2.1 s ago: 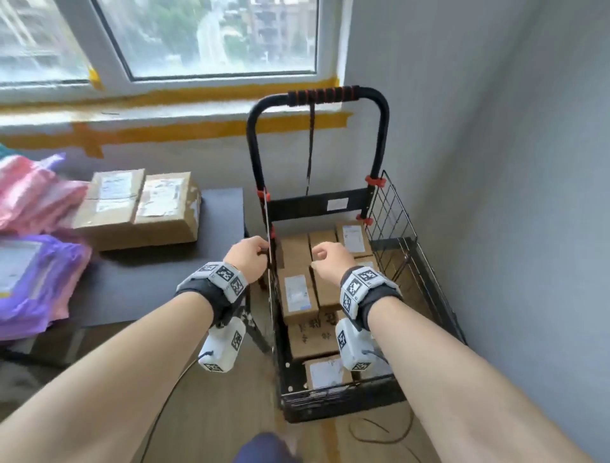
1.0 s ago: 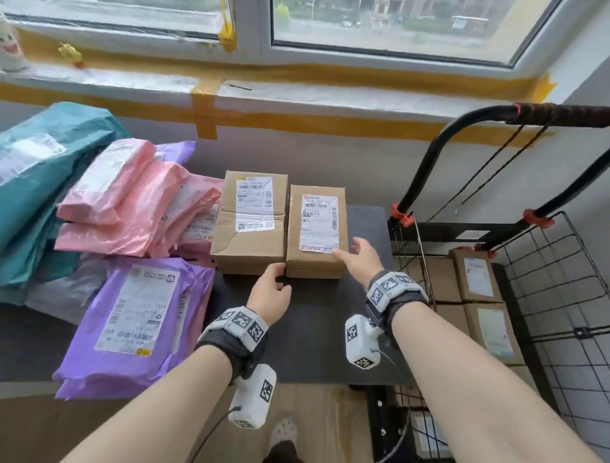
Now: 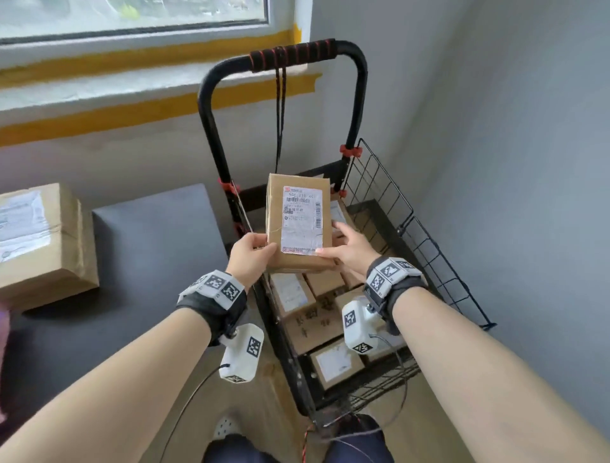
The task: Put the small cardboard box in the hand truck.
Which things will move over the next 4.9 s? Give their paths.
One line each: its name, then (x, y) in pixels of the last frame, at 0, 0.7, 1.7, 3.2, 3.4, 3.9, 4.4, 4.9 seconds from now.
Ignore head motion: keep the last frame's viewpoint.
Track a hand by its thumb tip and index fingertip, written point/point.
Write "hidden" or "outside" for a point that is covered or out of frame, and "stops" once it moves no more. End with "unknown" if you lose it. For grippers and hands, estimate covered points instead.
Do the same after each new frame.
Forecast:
small cardboard box with red-marked label: (299, 221) (337, 305) (330, 330) (316, 317) (316, 317) (316, 317) (316, 320) (319, 333)
flat cardboard box with white label: (384, 344) (384, 344) (384, 344) (368, 330) (369, 331) (371, 327) (374, 313) (374, 314)
left hand: (275, 243)/(272, 239) (335, 323)/(309, 307) (319, 339)/(301, 333) (344, 309)/(345, 300) (338, 317)/(339, 317) (355, 318)/(343, 312) (330, 310)/(318, 300) (323, 325)/(288, 333)
right hand: (315, 253)/(327, 224) (362, 319)/(352, 299) (354, 333)/(343, 324) (393, 316)/(395, 316) (387, 306)/(386, 307) (389, 318)/(384, 298) (373, 292)/(374, 281) (364, 312)/(375, 280)

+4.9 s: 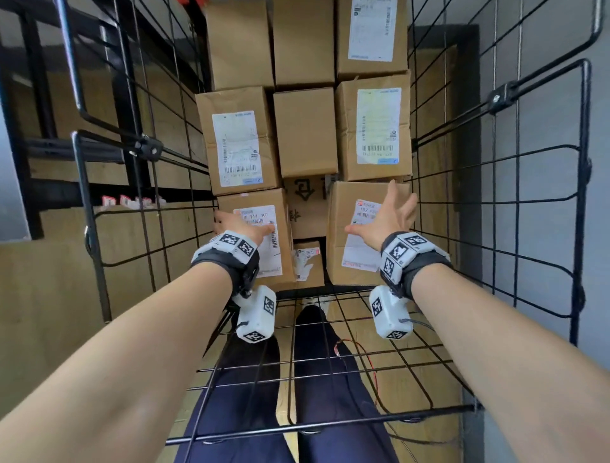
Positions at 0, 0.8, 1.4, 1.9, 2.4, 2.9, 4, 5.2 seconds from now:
small cardboard box with red-marked label: (260, 239) (306, 239) (318, 234) stops
flat cardboard box with white label: (365, 234) (373, 239) (387, 229) stops
creased cardboard box with yellow-marked label: hidden hidden outside outside outside hidden (259, 182) (239, 236)
left hand: (275, 226)/(222, 218) (285, 207)/(270, 187) unknown
right hand: (347, 229)/(393, 184) (358, 209)/(376, 177) unknown

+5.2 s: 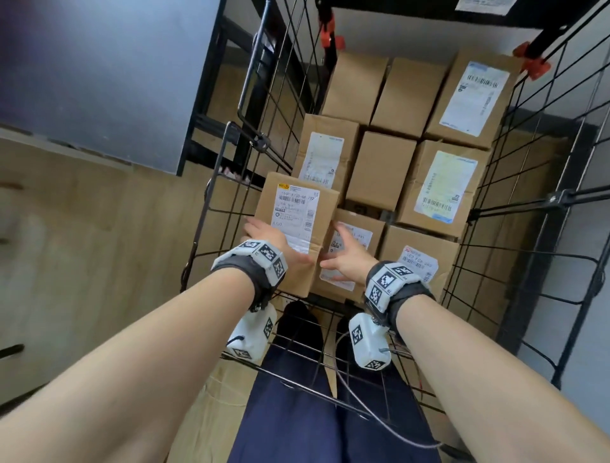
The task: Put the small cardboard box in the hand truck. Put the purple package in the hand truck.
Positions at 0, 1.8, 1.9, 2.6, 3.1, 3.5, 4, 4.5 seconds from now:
creased cardboard box with yellow-marked label: (294, 229) (304, 247) (306, 246) (305, 242) stops
right hand: (320, 267)/(332, 222) (325, 265)/(333, 237) (322, 259)/(331, 236) (323, 251)/(330, 238) (345, 221)/(336, 209) (155, 124)/(162, 91) outside outside

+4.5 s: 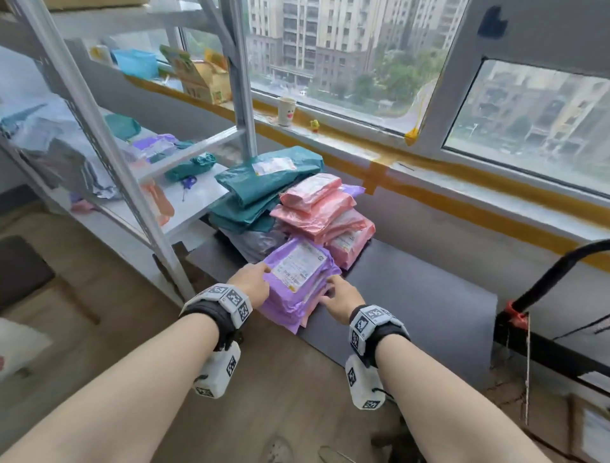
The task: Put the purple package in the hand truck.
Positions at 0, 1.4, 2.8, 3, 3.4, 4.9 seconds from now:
purple package with yellow-marked label: (297, 268) (423, 377) (607, 449) (603, 445) outside outside
left hand: (261, 280)/(267, 267) (393, 369)/(394, 354) (594, 457)/(590, 445) (580, 451)/(576, 435) (575, 439)/(566, 428) (268, 336)/(282, 324)
right hand: (319, 297)/(325, 282) (428, 421)/(467, 395) outside outside outside (331, 354)/(337, 333)

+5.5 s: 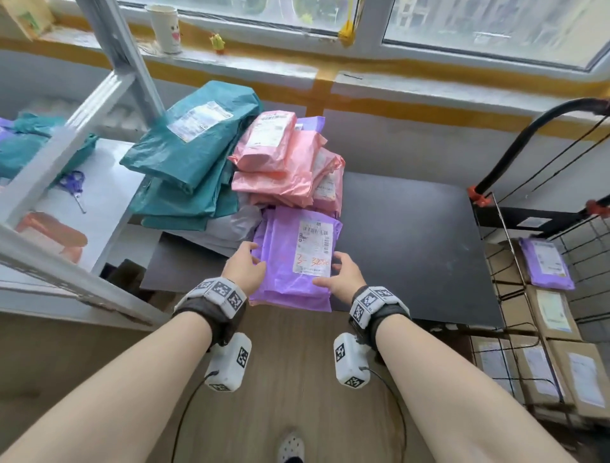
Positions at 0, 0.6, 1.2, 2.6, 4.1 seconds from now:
purple package with orange writing: (300, 254) (307, 257) (390, 250) (577, 318) (557, 322)
left hand: (261, 263)/(256, 247) (270, 268)/(268, 249) (347, 259)/(348, 244) (553, 330)/(545, 315) (599, 393)/(569, 383)
right hand: (316, 285)/(330, 258) (322, 287)/(329, 268) (405, 287)/(412, 256) (598, 338)/(591, 324) outside

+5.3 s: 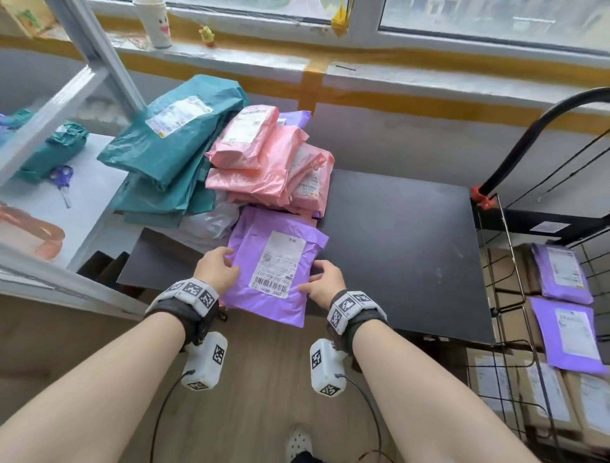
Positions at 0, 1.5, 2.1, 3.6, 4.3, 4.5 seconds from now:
purple package with barcode label: (274, 264) outside (524, 264) (512, 275) stops
purple package with barcode label: hidden hidden hidden (352, 331) (270, 263) (268, 259)
left hand: (236, 267)/(233, 253) (584, 304)/(572, 282) (506, 266)/(501, 258) (445, 371)/(425, 347) (230, 283)/(235, 267) (234, 276)/(234, 262)
right hand: (298, 292)/(310, 268) outside (546, 285)/(538, 274) (527, 369)/(504, 339) (296, 294)/(304, 277) (286, 286)/(300, 266)

